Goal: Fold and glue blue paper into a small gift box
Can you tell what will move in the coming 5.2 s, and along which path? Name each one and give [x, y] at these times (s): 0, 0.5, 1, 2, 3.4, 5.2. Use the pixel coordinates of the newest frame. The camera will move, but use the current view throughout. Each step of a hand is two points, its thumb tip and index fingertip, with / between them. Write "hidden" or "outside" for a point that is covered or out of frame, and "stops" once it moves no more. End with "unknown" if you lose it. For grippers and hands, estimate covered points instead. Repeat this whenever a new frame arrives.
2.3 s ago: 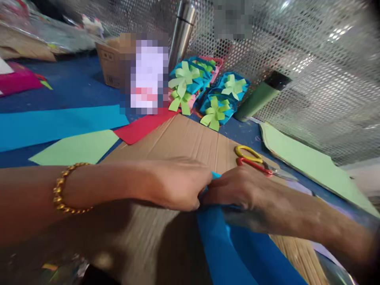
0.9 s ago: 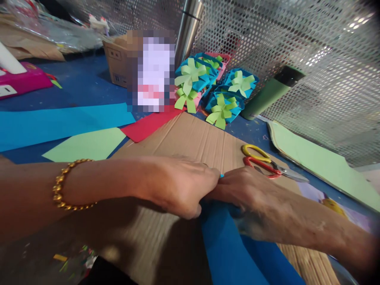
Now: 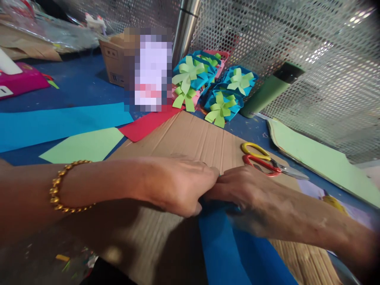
creased blue paper sheet: [236, 248] [237, 247] [236, 247] [254, 284] [240, 248] [253, 256]
left hand: [198, 206]/[202, 195] [201, 204]/[202, 194] [198, 200]/[202, 189] [205, 210]/[221, 230] unknown
right hand: [225, 213]/[208, 213] [222, 205]/[210, 213] [227, 199]/[212, 202] [218, 211]/[209, 197] [220, 218]/[217, 202] [254, 226]/[253, 220]

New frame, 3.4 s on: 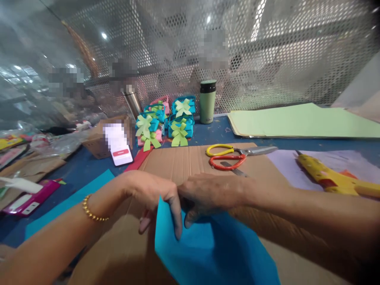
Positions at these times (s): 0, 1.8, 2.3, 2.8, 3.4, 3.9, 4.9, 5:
creased blue paper sheet: [211, 247] [224, 250] [221, 231] [226, 231] [224, 238] [215, 248] [226, 254] [222, 254]
right hand: [185, 227]/[187, 213] [215, 221]/[221, 215] [211, 218]/[226, 206] [212, 219]/[226, 203] [210, 221]/[222, 205] [207, 209]/[225, 204] [241, 239]/[242, 250] [237, 237]/[245, 249]

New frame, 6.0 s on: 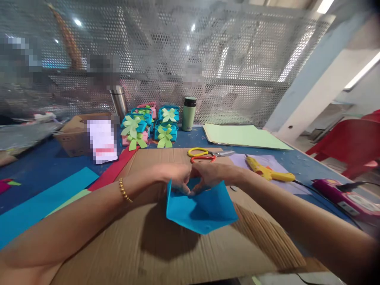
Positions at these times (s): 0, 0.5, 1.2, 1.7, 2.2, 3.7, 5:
creased blue paper sheet: [199, 207] [191, 209] [192, 220] [191, 227] [178, 213] [202, 217] [201, 215]
left hand: [192, 197]/[178, 188] [192, 195]/[179, 191] [191, 196]/[179, 195] [183, 192]/[180, 194] [184, 182]/[174, 174] [193, 185]/[196, 159] [189, 181]/[186, 181]
right hand: [190, 198]/[195, 187] [192, 197]/[197, 190] [195, 197]/[199, 189] [199, 193]/[203, 187] [198, 187]/[201, 180] [198, 182]/[204, 181] [197, 179]/[199, 177]

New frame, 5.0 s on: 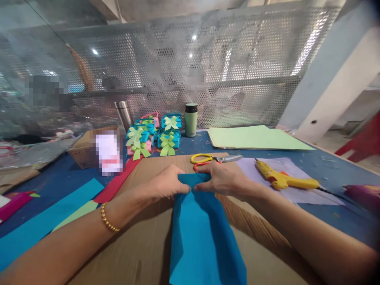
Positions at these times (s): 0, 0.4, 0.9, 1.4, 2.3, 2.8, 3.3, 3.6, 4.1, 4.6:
creased blue paper sheet: [202, 230] [200, 227] [199, 225] [207, 230] [203, 219] [196, 220] [198, 222] [199, 217] [195, 212] [196, 211]
left hand: [188, 192]/[185, 191] [188, 190]/[183, 189] [187, 189]/[184, 188] [189, 191]/[184, 190] [187, 186]/[187, 180] [184, 186]/[187, 180] [184, 186]/[186, 180] [187, 185]/[187, 179] [188, 183]/[187, 174] [185, 183]/[186, 175]
right hand: [198, 188]/[200, 187] [205, 190]/[199, 181] [206, 188]/[199, 186] [208, 189]/[203, 187] [207, 185]/[202, 191] [204, 186]/[199, 193] [206, 186]/[199, 191] [206, 185]/[194, 189] [204, 184]/[194, 187] [204, 183]/[192, 183]

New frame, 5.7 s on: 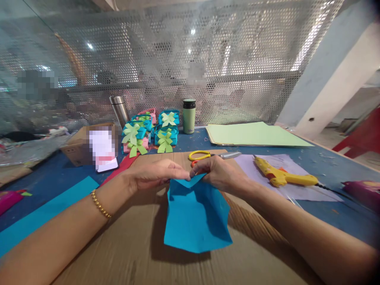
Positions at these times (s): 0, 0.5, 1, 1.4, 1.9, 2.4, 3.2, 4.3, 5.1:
creased blue paper sheet: [195, 214] [189, 218] [188, 218] [186, 218] [186, 234] [185, 232] [183, 229] [186, 223] [195, 223]
left hand: [190, 180]/[193, 182] [186, 185]/[189, 175] [185, 185]/[190, 176] [186, 187]/[192, 177] [187, 189]/[198, 177] [187, 190]/[192, 189] [187, 190]/[189, 195] [186, 190]/[187, 194] [178, 200]/[194, 181]
right hand: [202, 180]/[190, 181] [196, 184]/[185, 181] [204, 189]/[192, 187] [204, 190]/[192, 185] [199, 192]/[199, 193] [205, 186]/[203, 187] [202, 191]/[203, 194] [201, 192]/[203, 194] [199, 188]/[209, 191]

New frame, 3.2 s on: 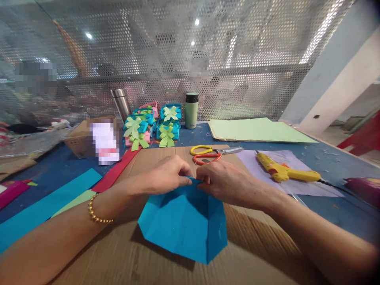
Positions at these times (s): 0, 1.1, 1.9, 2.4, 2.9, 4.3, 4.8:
creased blue paper sheet: [184, 220] [187, 214] [196, 214] [198, 210] [197, 221] [198, 218] [200, 222]
left hand: [189, 183]/[190, 188] [188, 183]/[189, 187] [180, 192]/[196, 174] [184, 177]/[184, 185] [192, 185]/[190, 188] [188, 174]/[185, 174] [179, 176]/[176, 182]
right hand: [204, 185]/[204, 187] [203, 185]/[204, 187] [201, 182]/[211, 184] [201, 181]/[216, 181] [201, 185]/[213, 188] stops

